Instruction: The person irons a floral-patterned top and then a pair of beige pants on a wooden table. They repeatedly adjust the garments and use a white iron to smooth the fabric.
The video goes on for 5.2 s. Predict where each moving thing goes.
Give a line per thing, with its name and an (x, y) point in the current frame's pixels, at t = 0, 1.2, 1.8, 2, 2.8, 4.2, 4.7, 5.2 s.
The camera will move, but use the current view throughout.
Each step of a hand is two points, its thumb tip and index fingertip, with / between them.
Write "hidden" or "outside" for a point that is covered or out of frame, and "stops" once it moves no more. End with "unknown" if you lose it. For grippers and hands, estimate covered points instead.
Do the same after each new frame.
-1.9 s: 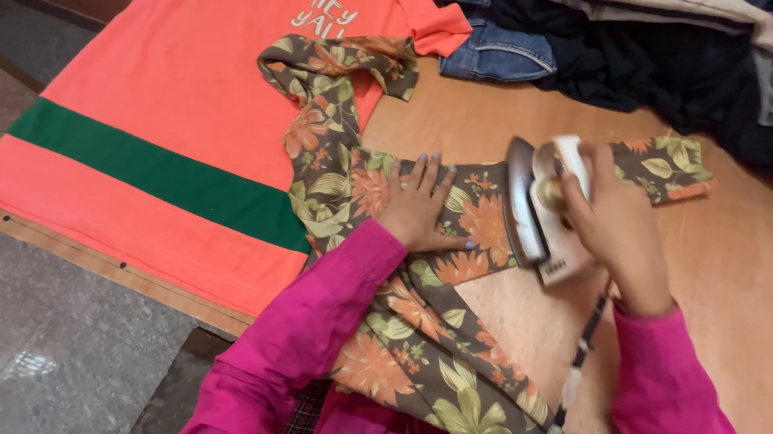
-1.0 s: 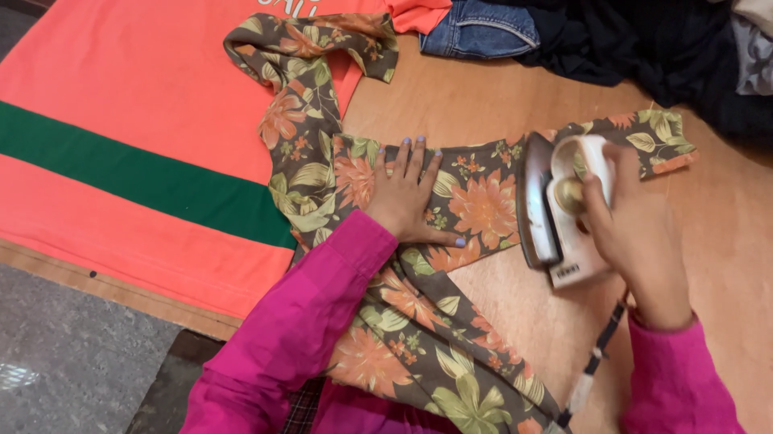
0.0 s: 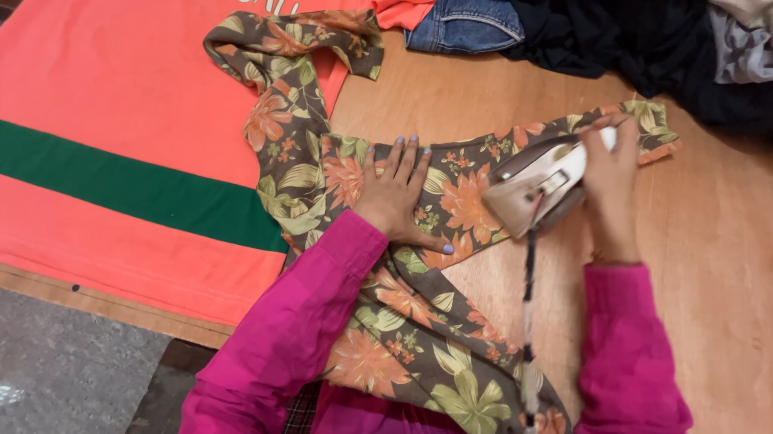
white electric iron: (543, 183) (568, 191) (559, 200) (595, 162) (644, 188) (660, 152) (663, 173) (706, 226)
left hand: (445, 256)/(422, 149) (442, 258)/(422, 151) (443, 263)/(422, 153) (444, 261)/(423, 152) (510, 233)/(499, 153) (565, 200)/(565, 146) stops
right hand: (585, 130)/(597, 124) (589, 159)/(586, 139) (582, 167)/(595, 116) (612, 122)/(632, 74) (668, 146)/(690, 98) (688, 109)/(714, 67) (692, 133)/(719, 92) (734, 189)/(755, 146)

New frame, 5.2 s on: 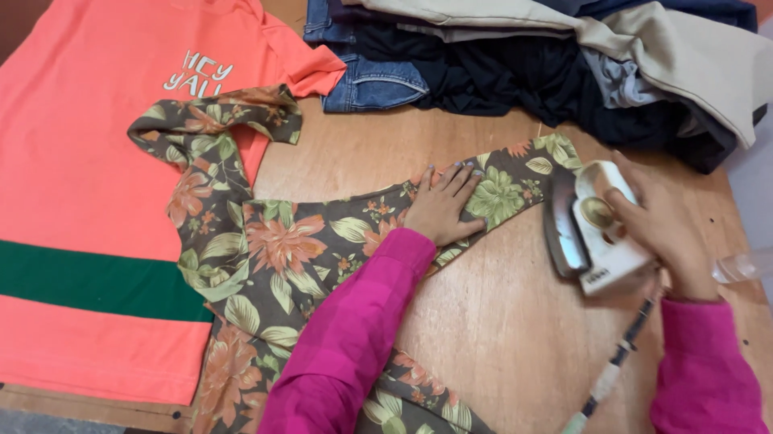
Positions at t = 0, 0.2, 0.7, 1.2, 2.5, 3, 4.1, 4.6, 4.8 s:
white electric iron: (593, 229) (603, 217) (579, 181) (562, 163) (669, 208) (654, 221) stops
floral-patterned top: (290, 275) (290, 275) (290, 275) (290, 275) (290, 275) (292, 281) (388, 326) (400, 339) (416, 317)
left hand: (484, 223)/(475, 172) (482, 224)/(474, 172) (481, 222)/(474, 172) (480, 221)/(473, 171) (489, 230)/(469, 172) (485, 243)/(475, 199) (512, 184)/(515, 153) (519, 260)/(529, 235) (395, 268)/(394, 256)
right hand: (607, 195)/(618, 157) (617, 187)/(639, 151) (592, 143)/(613, 109) (575, 124)/(597, 93) (661, 237)/(710, 230) (654, 257)/(720, 268) (657, 292)/(669, 282) (528, 338)/(532, 300) (522, 341)/(506, 325)

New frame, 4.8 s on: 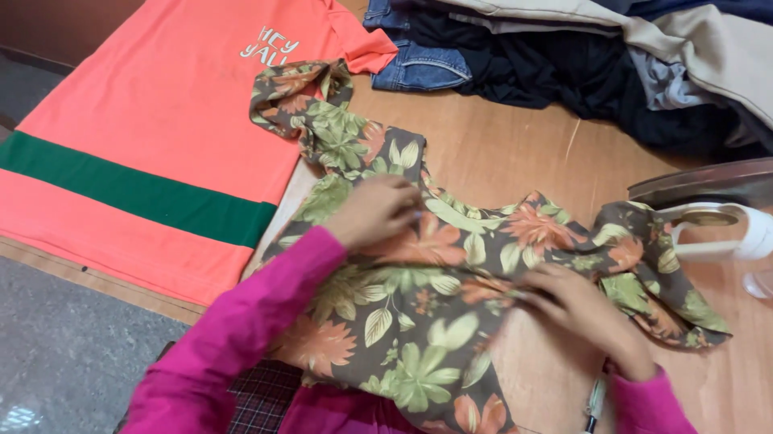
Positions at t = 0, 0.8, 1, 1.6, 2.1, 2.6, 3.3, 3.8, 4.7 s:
floral-patterned top: (429, 277) (496, 295) (509, 308) (485, 294) (481, 296) (525, 331) (514, 317) (504, 319) (481, 324)
left hand: (414, 215)/(415, 206) (413, 173)/(416, 159) (479, 208)/(480, 200) (398, 151)/(389, 141) (398, 147)/(400, 124) (397, 142)/(397, 116) (368, 97)/(366, 83) (381, 125)/(367, 105) (365, 102)/(333, 106)
right hand: (525, 300)/(513, 285) (583, 276)/(581, 253) (647, 329)/(648, 302) (493, 205)/(502, 196) (509, 275)/(518, 260) (554, 348)/(554, 346) (492, 247)/(498, 240) (490, 236)/(493, 232) (454, 250)/(451, 242)

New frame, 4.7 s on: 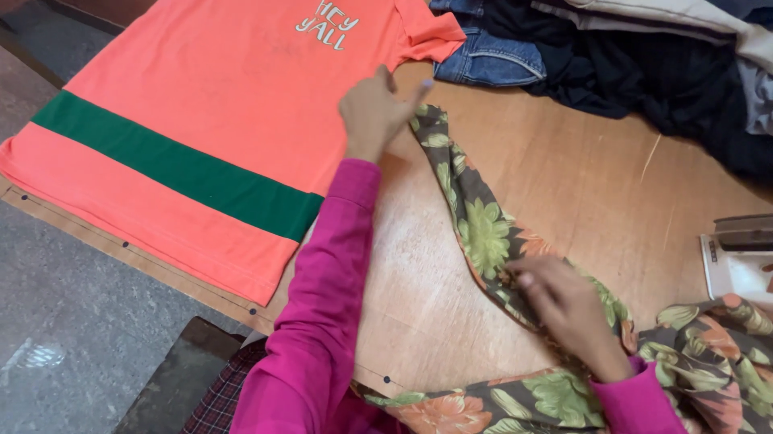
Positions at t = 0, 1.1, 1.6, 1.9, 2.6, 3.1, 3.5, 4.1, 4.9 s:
white electric iron: (742, 258) (742, 258) (742, 258) (742, 258) outside outside (615, 261) (769, 222) (634, 230)
floral-patterned top: (562, 380) (582, 352) (609, 371) (609, 371) (609, 371) (609, 371) (609, 371) (623, 400) (590, 379)
left hand: (424, 91)/(387, 92) (391, 92)/(394, 65) (468, 156)/(461, 112) (461, 143)/(452, 101) (439, 150)/(432, 120) (437, 177)/(433, 144) (438, 173)/(434, 140) (707, 380)/(713, 343) (545, 327)/(544, 328)
right hand: (521, 277)/(514, 265) (637, 226)/(641, 217) (555, 289)/(575, 233) (570, 335)/(598, 267) outside (751, 155)/(741, 146) (630, 202)/(608, 202) outside (617, 168)/(617, 158)

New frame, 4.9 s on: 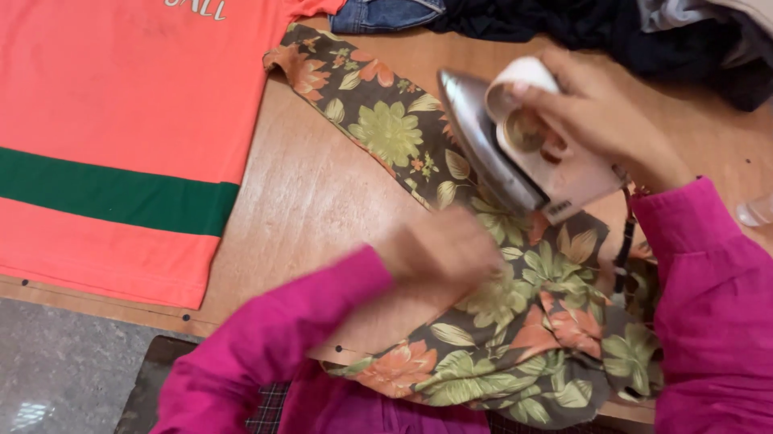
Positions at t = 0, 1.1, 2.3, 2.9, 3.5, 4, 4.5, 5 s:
white electric iron: (528, 145) (481, 197) (506, 192) (525, 174) (511, 180) (466, 172) (431, 156) (406, 161)
left hand: (480, 261)/(478, 262) (358, 144)/(356, 110) (361, 149)/(359, 113) (360, 148)/(358, 112) (359, 145)/(355, 110) (357, 147)/(354, 114) (357, 148)/(350, 114) (353, 146)/(348, 112)
right hand: (512, 89)/(514, 80) (486, 172)/(496, 145) (506, 168)/(515, 139) (543, 142)/(551, 113) (529, 143)/(537, 119) (481, 132)/(493, 110) (445, 111)/(458, 88) (423, 114)/(443, 91)

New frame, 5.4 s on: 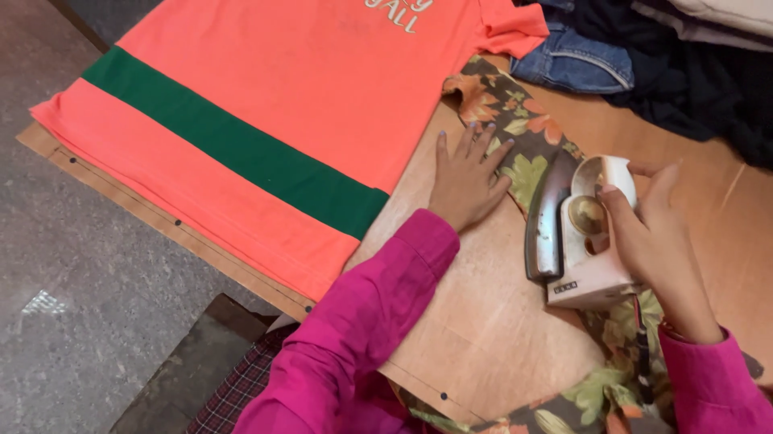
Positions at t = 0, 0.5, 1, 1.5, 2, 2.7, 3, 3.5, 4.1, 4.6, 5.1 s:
white electric iron: (580, 231) (564, 202) (571, 213) (600, 209) (619, 210) stops
floral-patterned top: (616, 368) (616, 368) (616, 368) (616, 368) (602, 394) (608, 406) (634, 413) (609, 406) (667, 432) outside outside
left hand: (506, 175)/(505, 140) (488, 140)/(475, 112) (497, 144)/(476, 107) (496, 146)/(480, 109) (593, 211)/(607, 209) (642, 338)/(662, 357) (655, 351)/(680, 365) (770, 314)/outside (764, 328)/(760, 317) outside (749, 334)/(754, 318)
right hand: (610, 185)/(641, 163) (593, 157)/(621, 135) (598, 168)/(618, 147) (638, 169)/(639, 149) (657, 431)/(670, 415) outside outside/(718, 421) outside outside outside (649, 384)/(669, 370)

